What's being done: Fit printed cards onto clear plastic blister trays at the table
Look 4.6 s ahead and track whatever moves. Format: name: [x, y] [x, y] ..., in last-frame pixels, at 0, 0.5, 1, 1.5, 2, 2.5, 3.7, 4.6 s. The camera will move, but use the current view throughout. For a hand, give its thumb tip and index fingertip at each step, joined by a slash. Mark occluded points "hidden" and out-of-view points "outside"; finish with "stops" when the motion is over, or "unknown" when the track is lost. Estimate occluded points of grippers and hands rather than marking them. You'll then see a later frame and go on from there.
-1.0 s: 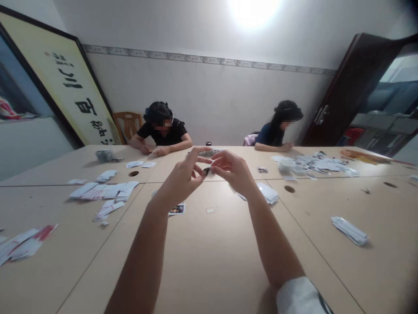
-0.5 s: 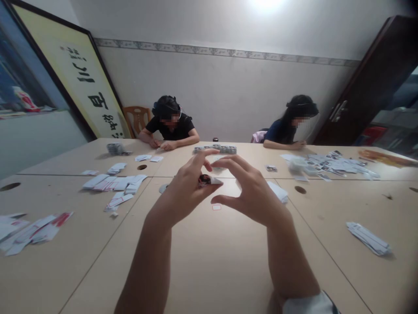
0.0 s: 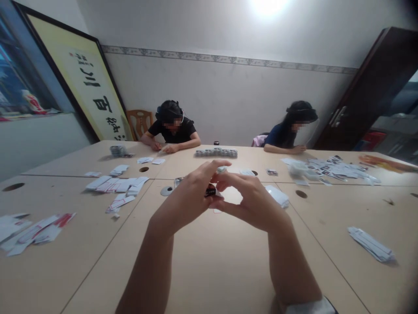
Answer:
black printed card: [211, 191] [215, 194] [233, 178] [233, 177] [263, 144] [251, 152] [215, 155] [219, 169]
stack of clear blister trays: hidden hidden [222, 166] [222, 166] [222, 166] [222, 166] [214, 168] [223, 205]
left hand: [212, 195]/[232, 166] [226, 200]/[237, 168] [225, 180]/[221, 158] [227, 171]/[226, 170] [206, 159]/[208, 151] [200, 157]/[202, 152] [179, 155]/[181, 150] [129, 178]/[119, 176]
right hand: [210, 204]/[210, 190] [229, 194]/[216, 191] [228, 177]/[232, 177] [237, 176]/[240, 177] [254, 157]/[263, 139] [237, 170]/[252, 155] [212, 169]/[212, 165] [226, 197]/[221, 167]

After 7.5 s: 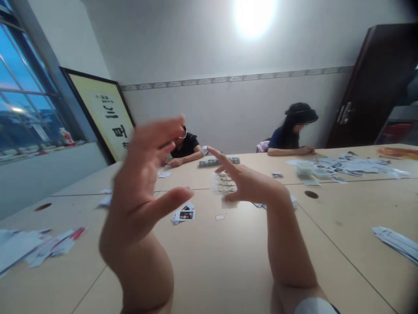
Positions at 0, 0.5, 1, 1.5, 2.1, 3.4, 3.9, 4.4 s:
black printed card: [205, 150] [207, 138] [230, 123] [233, 127] [228, 130] [222, 136] [217, 129] [256, 127]
clear plastic blister tray: [225, 188] [220, 178] [209, 153] [214, 157] [211, 152] [210, 152] [207, 162] [203, 163]
left hand: [199, 187]/[191, 137] [223, 191]/[219, 181] [207, 157]/[206, 155] [212, 160]/[215, 166] [206, 156]/[208, 159] [209, 157]/[213, 149] [205, 157]/[210, 144] [206, 162]/[207, 152]
right hand: [226, 199]/[209, 147] [218, 195]/[211, 137] [211, 152]/[237, 126] [210, 154]/[238, 127] [207, 150]/[231, 130] [215, 144]/[227, 136] [207, 152]/[223, 131] [266, 123]/[261, 124]

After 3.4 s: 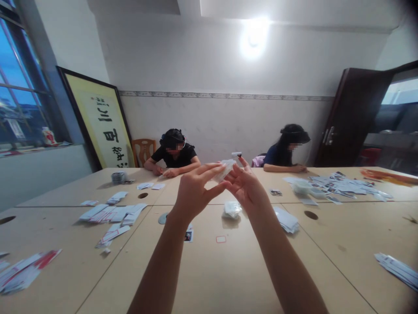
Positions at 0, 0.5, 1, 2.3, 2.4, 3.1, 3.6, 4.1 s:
black printed card: [236, 154] [234, 147] [277, 150] [226, 178] [228, 178] [241, 176] [242, 174] [239, 179]
clear plastic blister tray: [224, 170] [221, 181] [214, 181] [214, 172] [218, 174] [231, 175] [233, 179] [234, 182]
left hand: [226, 177]/[228, 168] [222, 176]/[222, 161] [219, 180]/[219, 169] [222, 176]/[221, 168] [224, 175]/[222, 169] [232, 174]/[226, 160] [227, 167]/[231, 164] [235, 177]/[234, 168]
right hand: [233, 163]/[238, 154] [227, 172]/[236, 149] [290, 148]/[281, 147] [233, 177]/[231, 176] [230, 176]/[232, 177] [235, 171]/[245, 173] [237, 172]/[242, 174] [239, 177]/[241, 180]

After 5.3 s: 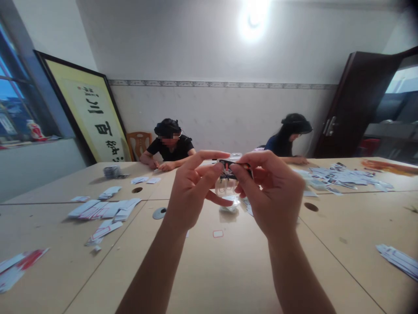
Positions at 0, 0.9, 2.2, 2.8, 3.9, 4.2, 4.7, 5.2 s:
black printed card: [234, 169] [234, 169] [234, 170] [231, 168] [229, 166] stops
left hand: [225, 165]/[229, 158] [226, 163]/[225, 152] [228, 163]/[221, 165] [227, 164]/[220, 165] [227, 162]/[218, 163] [226, 164]/[219, 164] [221, 161]/[213, 161] [220, 159]/[213, 161]
right hand: [233, 168]/[239, 170] [233, 167]/[239, 170] [232, 167]/[236, 168] [227, 164]/[241, 166] [226, 165]/[237, 169] [229, 164]/[238, 167] [231, 161]/[241, 166] [239, 157]/[245, 164]

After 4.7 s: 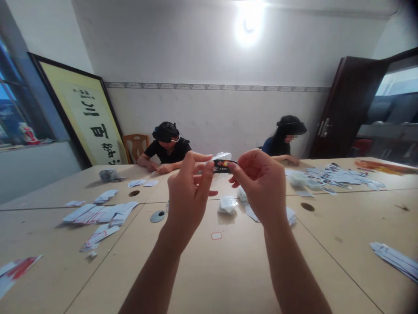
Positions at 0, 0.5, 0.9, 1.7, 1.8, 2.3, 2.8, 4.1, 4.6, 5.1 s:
black printed card: [224, 166] [225, 167] [225, 167] [219, 169] [219, 168] [215, 168] [214, 168] [227, 171] [226, 173] [228, 174]
clear plastic blister tray: [222, 174] [224, 176] [223, 176] [219, 176] [218, 175] [214, 174] [213, 174] [226, 180] [226, 182] [227, 183]
left hand: [219, 164]/[211, 164] [218, 162]/[211, 164] [218, 161]/[211, 163] [218, 162]/[211, 163] [216, 162]/[210, 164] [214, 161]/[210, 163] [213, 159]/[209, 162] [218, 166]/[212, 168] [217, 168]/[213, 172] [221, 169]/[216, 171]
right hand: [228, 164]/[238, 169] [236, 160]/[241, 167] [237, 161]/[241, 168] [230, 169]/[231, 171] [228, 169]/[230, 172] [225, 170]/[227, 175] [224, 170]/[224, 175] [240, 163]/[245, 170] [241, 165]/[246, 173] [240, 164]/[250, 174]

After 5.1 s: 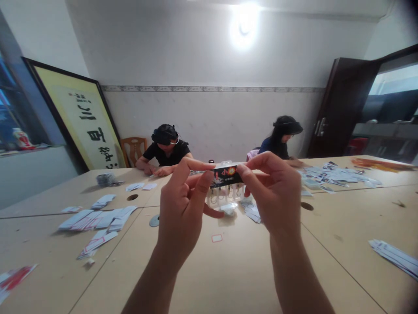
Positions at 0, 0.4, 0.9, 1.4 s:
black printed card: [227, 176] [226, 174] [224, 174] [213, 166]
clear plastic blister tray: [226, 186] [226, 184] [224, 184] [215, 175]
left hand: [219, 171]/[214, 174] [212, 168]/[208, 170] [223, 173]/[211, 171] [211, 175]/[204, 163]
right hand: [238, 166]/[249, 176] [242, 165]/[248, 162] [235, 163]/[242, 168] [229, 171]/[227, 160]

